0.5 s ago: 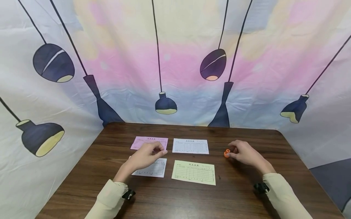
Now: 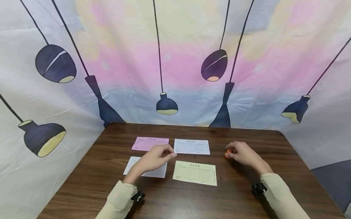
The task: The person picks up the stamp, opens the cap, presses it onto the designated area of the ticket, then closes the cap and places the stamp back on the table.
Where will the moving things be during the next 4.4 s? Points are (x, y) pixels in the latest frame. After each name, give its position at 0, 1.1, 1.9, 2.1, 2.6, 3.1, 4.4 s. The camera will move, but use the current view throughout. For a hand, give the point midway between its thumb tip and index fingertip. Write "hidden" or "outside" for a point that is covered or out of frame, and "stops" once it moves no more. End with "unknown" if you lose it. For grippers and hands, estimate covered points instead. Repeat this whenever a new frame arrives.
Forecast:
orange stamp: (229, 153) (218, 152) (205, 152) (202, 152) (201, 151) (200, 152) (202, 154)
round orange stamp cap: (227, 156) (215, 154) (201, 153) (198, 153) (196, 151) stops
left hand: (171, 157) (180, 154) (186, 151) (188, 152) (191, 152) (192, 153) (193, 155)
right hand: (222, 152) (214, 154) (200, 154) (197, 154) (195, 154) (194, 154) (196, 156)

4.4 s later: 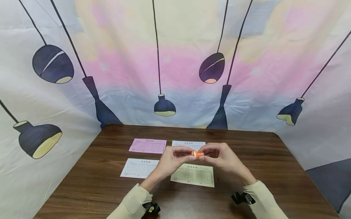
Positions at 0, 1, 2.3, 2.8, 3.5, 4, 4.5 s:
orange stamp: (200, 155) (215, 144) (242, 136) (243, 134) (241, 134) stops
round orange stamp cap: (193, 155) (197, 148) (213, 156) (218, 156) hidden hidden hidden
left hand: (191, 156) (195, 151) (211, 159) (215, 159) (217, 162) stops
right hand: (194, 157) (211, 146) (239, 137) (241, 136) (238, 136) stops

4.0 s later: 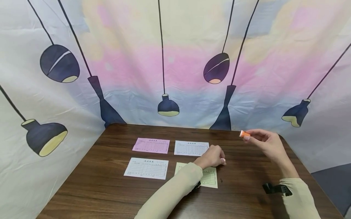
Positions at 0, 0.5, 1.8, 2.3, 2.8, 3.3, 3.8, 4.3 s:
orange stamp: (245, 135) (244, 136) (234, 137) (227, 137) (221, 135) (212, 137) (208, 137) (204, 138)
left hand: (222, 163) (222, 163) (211, 159) (201, 155) (181, 151) (168, 150) (155, 147) (146, 149)
right hand: (242, 137) (241, 138) (232, 138) (225, 139) (217, 137) (208, 137) (204, 136) (199, 135)

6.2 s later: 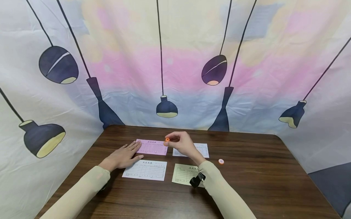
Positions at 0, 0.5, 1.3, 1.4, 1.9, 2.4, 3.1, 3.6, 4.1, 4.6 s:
orange stamp: (167, 142) (163, 143) (162, 143) stops
right hand: (159, 142) (156, 144) (155, 143) (155, 143) (155, 146) (155, 147) (155, 148) stops

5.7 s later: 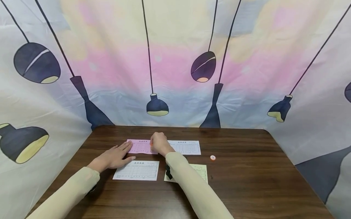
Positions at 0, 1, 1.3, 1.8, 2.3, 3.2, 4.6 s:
orange stamp: (151, 144) (152, 140) (157, 139) (167, 140) (178, 140) (195, 143) (196, 146)
right hand: (148, 148) (144, 142) (149, 141) (160, 141) (170, 141) (187, 143) (190, 146)

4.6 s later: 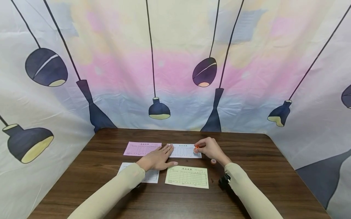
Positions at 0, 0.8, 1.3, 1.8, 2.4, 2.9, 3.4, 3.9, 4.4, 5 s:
orange stamp: (196, 149) (196, 150) (197, 150) (197, 151) (197, 151) (196, 150) (197, 150) (197, 151) (198, 148) (205, 148)
right hand: (190, 149) (190, 151) (190, 152) (190, 153) (190, 153) (190, 153) (190, 152) (190, 152) (192, 149) (198, 148)

